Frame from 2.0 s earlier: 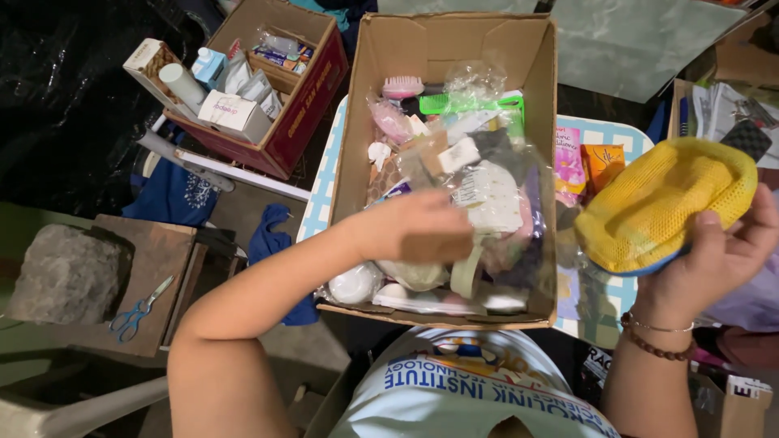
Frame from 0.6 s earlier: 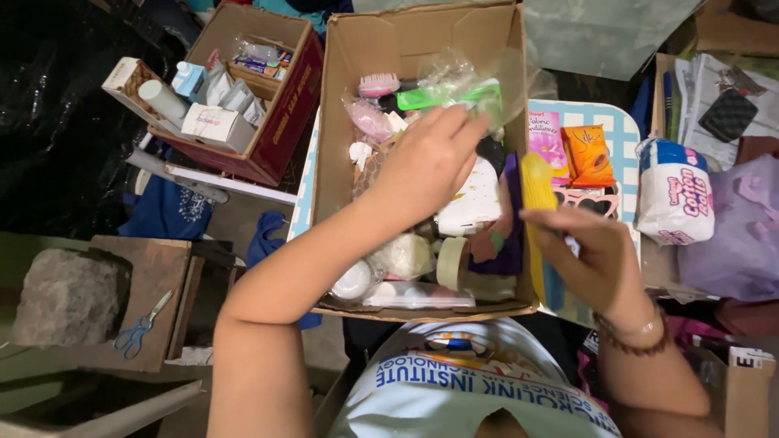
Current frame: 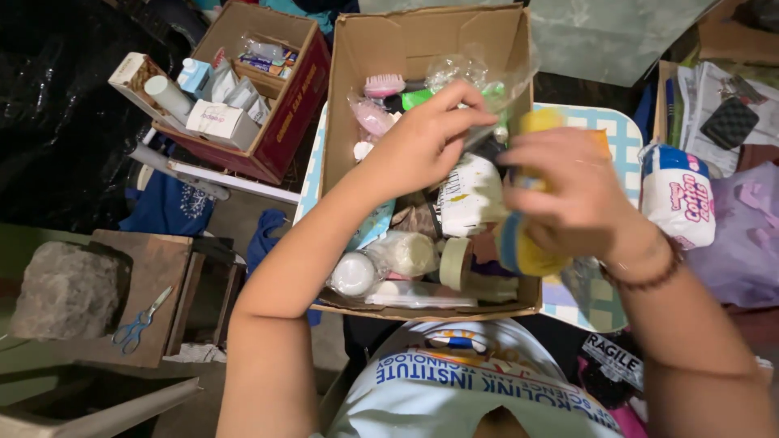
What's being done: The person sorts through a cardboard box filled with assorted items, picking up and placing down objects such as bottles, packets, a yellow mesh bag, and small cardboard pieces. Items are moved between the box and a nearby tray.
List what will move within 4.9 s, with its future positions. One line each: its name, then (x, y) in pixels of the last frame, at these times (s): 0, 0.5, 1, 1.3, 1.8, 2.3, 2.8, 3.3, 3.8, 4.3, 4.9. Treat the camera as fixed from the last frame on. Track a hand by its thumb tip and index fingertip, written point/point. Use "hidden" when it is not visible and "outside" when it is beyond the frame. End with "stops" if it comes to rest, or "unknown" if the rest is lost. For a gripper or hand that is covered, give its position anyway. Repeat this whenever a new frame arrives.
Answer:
yellow mesh pouch with blue zipper: (533, 207) (520, 214) (515, 183) (521, 187) (547, 196) (510, 195) (536, 180) (579, 175) (543, 175) (584, 146) (542, 136)
clear plastic bag: (502, 91) (497, 92) (510, 98) (514, 113) (535, 175) (507, 170) (526, 161) (563, 146) (535, 150) (569, 124) (529, 115)
left hand: (455, 140)/(488, 123) (453, 137)/(490, 106) (461, 150)/(502, 110) (478, 173)/(511, 142) (489, 201)/(524, 179) (485, 209)/(550, 172) (508, 208)/(562, 160) (512, 222)/(582, 197) (510, 221)/(577, 184) (516, 218)/(584, 181) (528, 227)/(578, 196)
right hand: (532, 200)/(517, 184) (501, 162)/(492, 152) (510, 118)/(518, 102) (518, 120)/(531, 105) (607, 185)/(588, 162) (543, 171)/(529, 158) (586, 209)/(548, 168) (649, 180)/(611, 146) (586, 181)/(558, 154) (643, 146)/(597, 122) (586, 164)/(559, 158)

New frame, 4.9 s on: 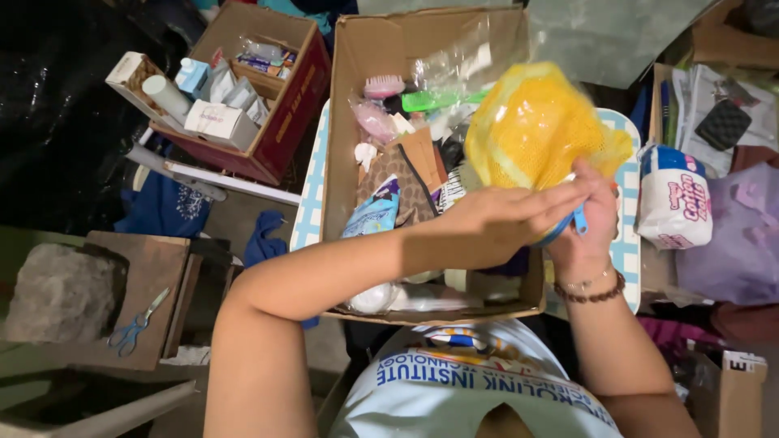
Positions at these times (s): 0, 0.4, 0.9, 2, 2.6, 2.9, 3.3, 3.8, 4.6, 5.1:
yellow mesh pouch with blue zipper: (542, 140) (532, 127) (577, 112) (621, 107) (524, 133) (521, 126) (525, 205) (525, 199) (519, 197) (551, 136)
clear plastic bag: (529, 119) (526, 109) (558, 100) (618, 101) (524, 117) (515, 110) (525, 205) (529, 200) (532, 190) (557, 120)
left hand: (528, 231)/(579, 201) (528, 254)/(571, 241) (512, 152)/(501, 99) (524, 192)/(535, 161) (499, 155)/(489, 110) (490, 169)/(505, 137) (475, 144)/(475, 100) (498, 156)/(504, 134) (560, 132)/(566, 133) (518, 128)/(504, 54)
right hand: (585, 168)/(558, 162) (572, 138)/(540, 120) (622, 141)/(587, 105) (572, 168)/(568, 145) (517, 220)/(500, 176) (536, 188)/(539, 144) (557, 258)/(546, 240) (598, 190)/(611, 179) (559, 163)/(568, 133) (577, 147)/(615, 100)

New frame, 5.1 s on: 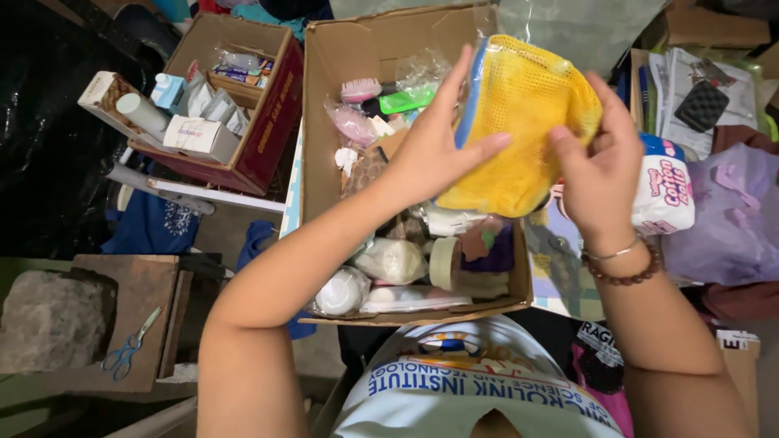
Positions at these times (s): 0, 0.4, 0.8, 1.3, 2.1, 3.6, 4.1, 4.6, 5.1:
yellow mesh pouch with blue zipper: (521, 125) (503, 119) (526, 105) (512, 118) (498, 133) (479, 171) (485, 197) (507, 221) (663, 169)
clear plastic bag: (526, 109) (513, 99) (533, 85) (519, 95) (504, 112) (480, 150) (486, 191) (509, 213) (666, 171)
left hand: (487, 119)/(467, 46) (484, 76)/(490, 71) (506, 43)/(509, 29) (496, 11)/outside (491, 34)/(492, 30) (447, 104)/(458, 87) (445, 119)/(456, 125) (481, 166)/(472, 152) (586, 119)/(583, 48)
right hand: (548, 135)/(582, 86) (574, 106)/(564, 78) (609, 57)/(621, 69) (592, 47)/(612, 45) (561, 48)/(561, 45) (530, 146)/(527, 105) (552, 128)/(547, 120) (581, 144)/(577, 136) (715, 145)/(729, 128)

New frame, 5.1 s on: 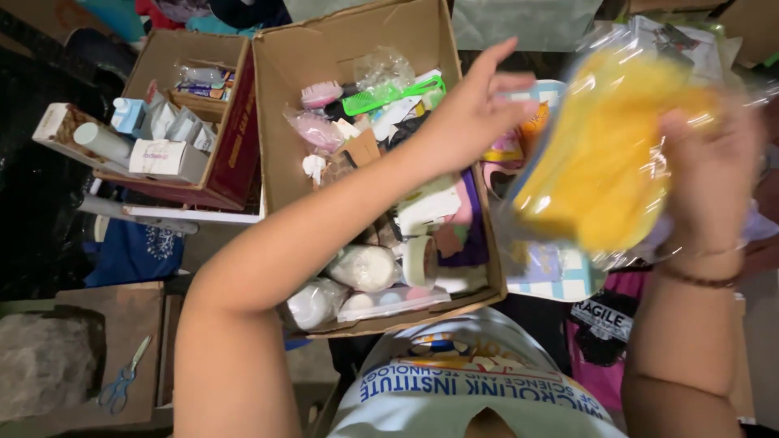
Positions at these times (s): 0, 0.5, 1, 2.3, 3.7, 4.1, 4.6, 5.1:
yellow mesh pouch with blue zipper: (602, 152) (504, 179) stops
clear plastic bag: (609, 152) (507, 173) stops
stack of brown notepads: (362, 148) (355, 154) (350, 159) (364, 122) (350, 105) (347, 104) (317, 93) (342, 117)
brown card with black print: hidden hidden hidden hidden (323, 164) (337, 177) (323, 203) (323, 203)
left hand: (527, 109)/(516, 40) (399, 111)/(398, 75) (323, 142)/(326, 132) (355, 145)/(358, 113) (308, 98)/(318, 70) (341, 136)/(341, 110) (319, 109)/(320, 87) (309, 114)/(329, 73)
right hand: (650, 122)/(663, 103) (533, 110)/(554, 71) (367, 180)/(379, 154) (376, 103)/(374, 66) (389, 108)/(374, 96) (390, 112)/(379, 112) (424, 79)/(419, 79) (369, 111)/(356, 99)

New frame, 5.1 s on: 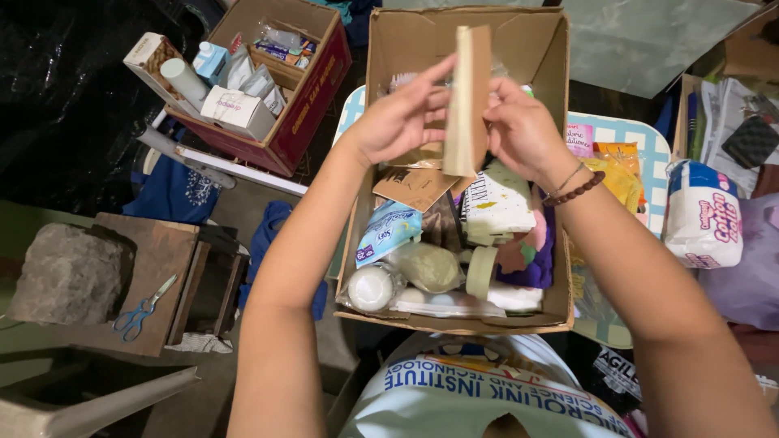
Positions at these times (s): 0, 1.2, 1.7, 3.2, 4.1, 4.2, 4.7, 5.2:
stack of brown notepads: (467, 101) (400, 91) (397, 89) (652, 112) (689, 297) (694, 286) (705, 288) (705, 288)
left hand: (430, 91)/(455, 55) (357, 46)/(426, 44) (384, 53)/(430, 70) (633, 44)/(643, 52) (730, 208)/(701, 209) (682, 248)/(673, 231) (429, 149)/(434, 109) (349, 137)/(350, 88)
right hand: (485, 102)/(472, 87) (422, 70)/(419, 31) (477, 142)/(469, 117) (648, 202)/(661, 80) (651, 310)/(680, 286) (648, 299)/(674, 284) (612, 269)/(626, 233) (514, 273)/(536, 228)

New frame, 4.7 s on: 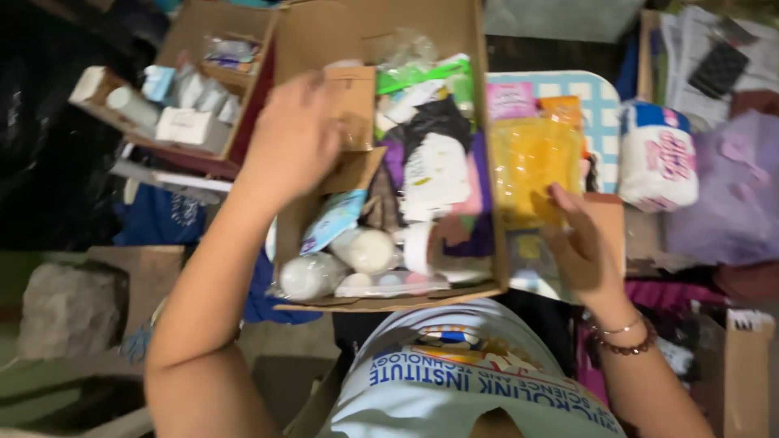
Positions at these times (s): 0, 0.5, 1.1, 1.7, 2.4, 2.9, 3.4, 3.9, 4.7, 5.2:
brown card with round floral badge: (351, 109) (351, 109) (355, 61) (531, 78) (619, 133) (573, 146) stops
brown card with black print: (353, 170) (353, 170) (353, 170) (353, 170) (353, 170) (350, 145) (391, 110) (560, 185) (463, 211) (433, 229)
brown notepad with barcode: hidden hidden hidden hidden hidden hidden hidden hidden (336, 102) (378, 58)
brown patterned cloth: (381, 201) (381, 201) (381, 201) (381, 201) (381, 201) (381, 201) (381, 201) (381, 201) (348, 177) (356, 182)
left hand: (342, 139)/(336, 99) (274, 140)/(264, 91) (348, 92)/(340, 87) (480, 156)/(489, 138) (374, 101)/(378, 82) (360, 171)/(356, 148) (365, 100)/(364, 112) (364, 122)/(357, 121) (329, 117)/(325, 114) (307, 19)/(308, 28)
right hand: (550, 229)/(559, 191) (456, 248)/(473, 200) (475, 246)/(483, 202) (553, 129)/(575, 90) (636, 130)/(639, 122) (402, 176)/(402, 158) (411, 156)/(421, 64) (573, 181)/(593, 182) (484, 202)/(488, 195) (469, 201)/(457, 172)

